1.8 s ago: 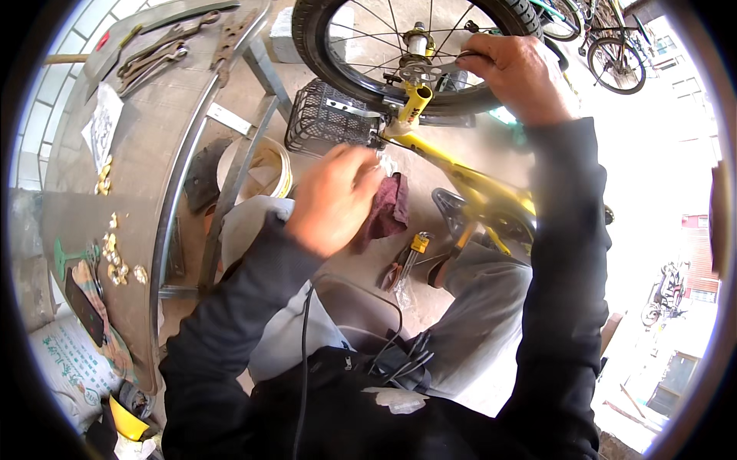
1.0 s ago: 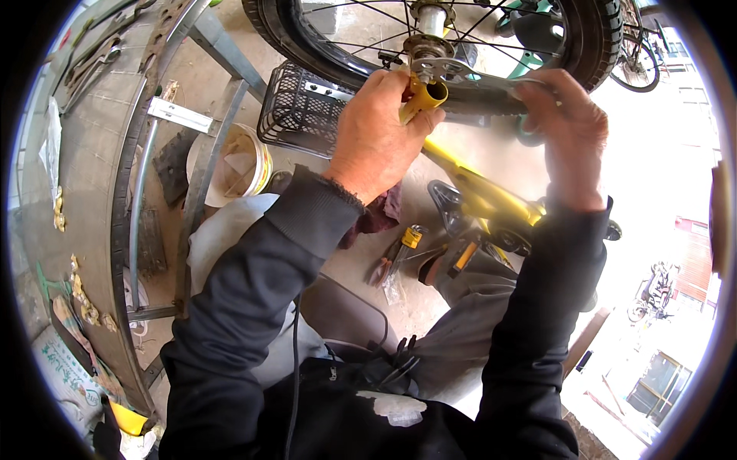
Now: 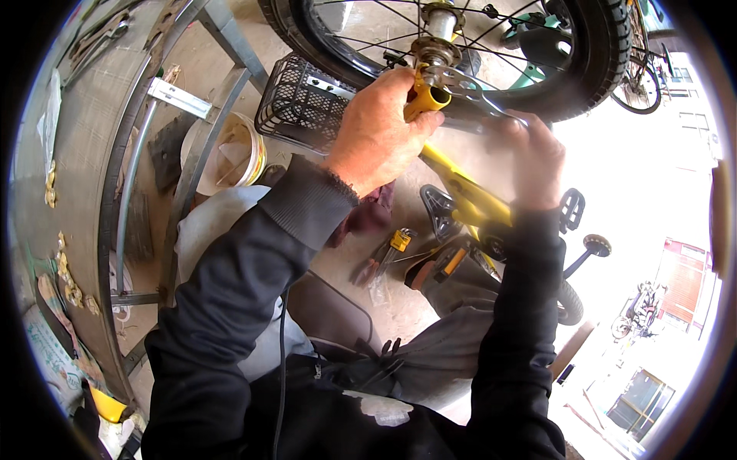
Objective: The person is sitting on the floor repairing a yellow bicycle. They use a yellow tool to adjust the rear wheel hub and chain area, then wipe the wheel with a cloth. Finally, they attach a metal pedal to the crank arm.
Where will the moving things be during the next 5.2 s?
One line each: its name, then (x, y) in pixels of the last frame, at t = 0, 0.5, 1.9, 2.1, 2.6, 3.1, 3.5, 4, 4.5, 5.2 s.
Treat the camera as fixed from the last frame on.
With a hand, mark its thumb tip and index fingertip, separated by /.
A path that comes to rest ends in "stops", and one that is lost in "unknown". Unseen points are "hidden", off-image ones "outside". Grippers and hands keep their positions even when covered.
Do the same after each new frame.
flat metal multi-hole wrench: (478, 98) (498, 100) (491, 75) (485, 88) (464, 98) (492, 94) (491, 100) (488, 85) (487, 73) (483, 87)
right hand: (500, 122)/(493, 115) (522, 124)/(515, 118) (522, 81)/(531, 75) (516, 102)/(521, 107) (483, 120)/(474, 119) (510, 121)/(507, 114) (523, 132)/(522, 118) (532, 105)/(531, 94) (532, 82)/(529, 69) (515, 106)/(510, 108)

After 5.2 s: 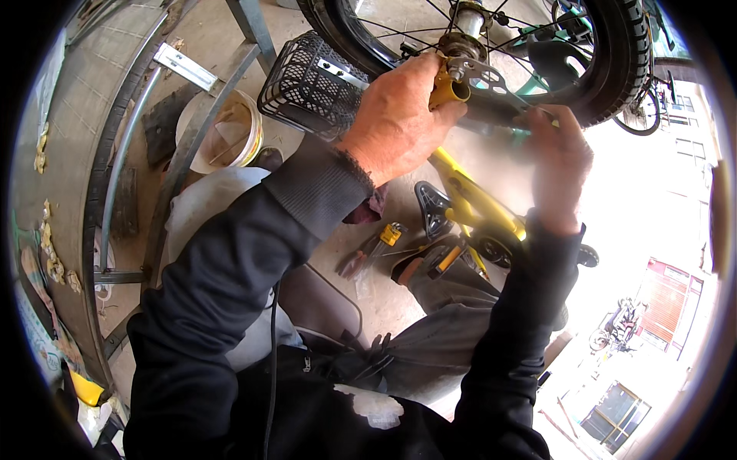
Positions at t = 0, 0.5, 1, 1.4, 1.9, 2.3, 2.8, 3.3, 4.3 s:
flat metal multi-hole wrench: (501, 90) (484, 94) (516, 103) (503, 100) (510, 88) (507, 80) (507, 82) (500, 85) (493, 106)
right hand: (530, 112)/(524, 113) (499, 111)/(487, 109) (537, 130)/(523, 122) (522, 127)/(516, 116) (543, 113)/(547, 100) (545, 96)/(552, 76) (540, 97)/(544, 94) (527, 104)/(523, 106) (504, 132)/(497, 127)

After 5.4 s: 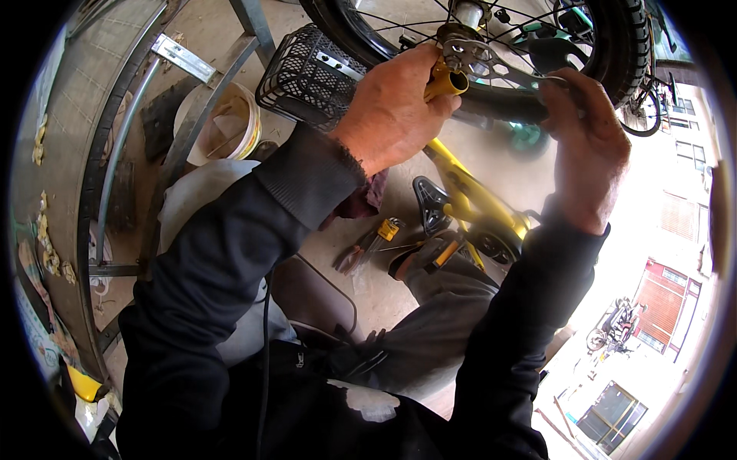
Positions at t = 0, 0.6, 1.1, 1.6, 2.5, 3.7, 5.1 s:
flat metal multi-hole wrench: (507, 72) (495, 81) (501, 85) (507, 97) (503, 87) (506, 59) (491, 88)
right hand: (545, 90)/(551, 73) (519, 101)/(512, 105) (529, 113)/(516, 112) (529, 124)/(518, 121) (524, 120)/(520, 108) (551, 63)/(547, 43) (502, 101)/(495, 106)

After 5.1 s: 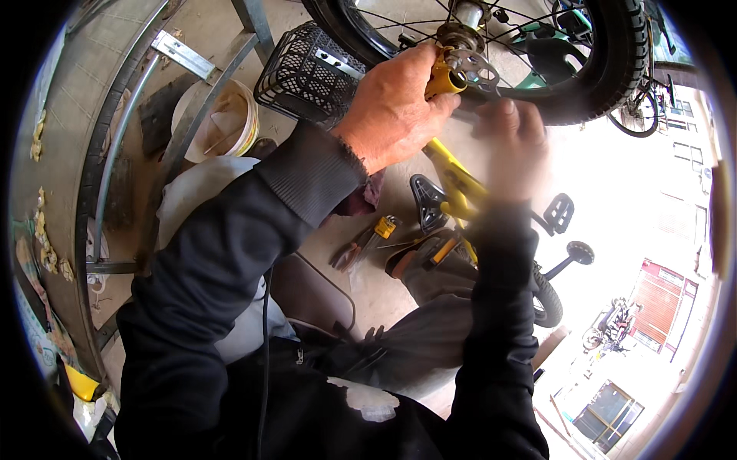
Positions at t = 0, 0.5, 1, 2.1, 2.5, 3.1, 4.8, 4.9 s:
flat metal multi-hole wrench: (489, 87) (510, 92) (497, 92) (504, 62) (507, 69) (491, 80) (498, 89) (499, 92)
right hand: (501, 100)/(493, 105) (520, 115)/(509, 113) (513, 112)/(508, 108) (526, 65)/(531, 64) (527, 72)/(531, 76) (507, 94)/(508, 98) (510, 114)/(505, 111) (514, 116)/(509, 112)

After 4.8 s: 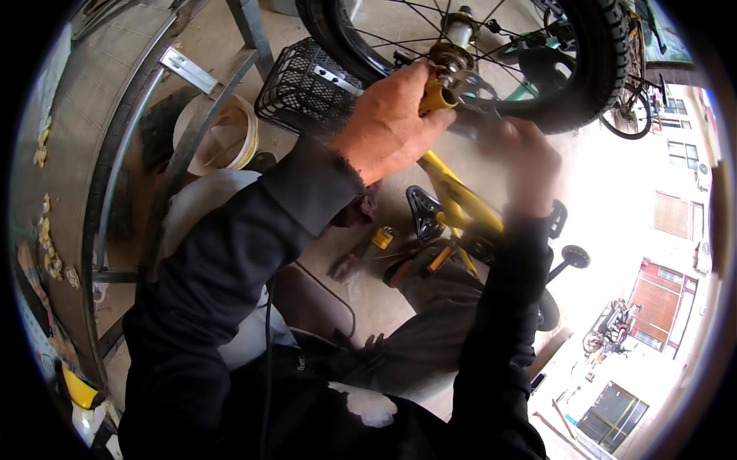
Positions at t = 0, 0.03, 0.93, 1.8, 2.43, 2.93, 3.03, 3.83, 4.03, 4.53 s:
flat metal multi-hole wrench: (488, 101) (489, 104) (495, 76) (493, 74) (477, 96) (507, 108) (502, 106) (497, 73) (488, 70) (485, 67)
right hand: (500, 125)/(495, 122) (504, 127)/(499, 123) (522, 83)/(523, 72) (514, 74)/(520, 75) (495, 111)/(495, 113) (525, 131)/(520, 126) (518, 125)/(513, 120) (520, 78)/(520, 71) (512, 67)/(517, 66) (510, 68)/(516, 67)

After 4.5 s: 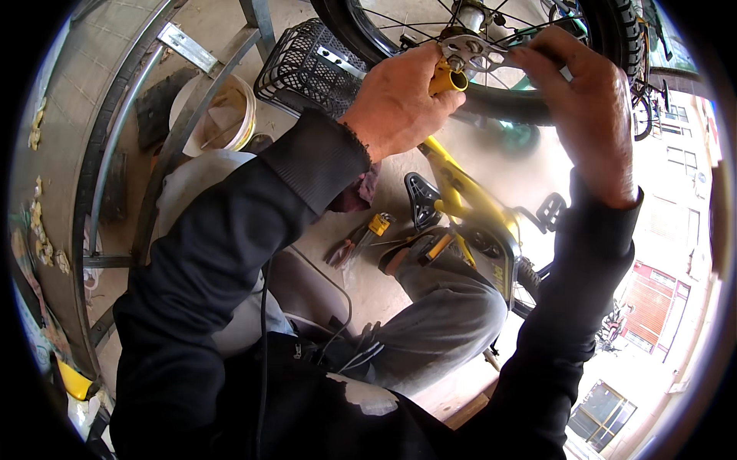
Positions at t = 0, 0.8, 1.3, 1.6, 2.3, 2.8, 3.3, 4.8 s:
flat metal multi-hole wrench: (500, 56) (509, 78) (554, 87) (542, 101) (508, 89) (508, 65) (510, 53) (496, 49)
right hand: (525, 59)/(530, 59) (523, 82)/(527, 82) (552, 110)/(554, 104) (551, 110)/(547, 103) (533, 103)/(532, 97) (532, 66)/(534, 58) (542, 58)/(534, 49) (519, 41)/(529, 43)

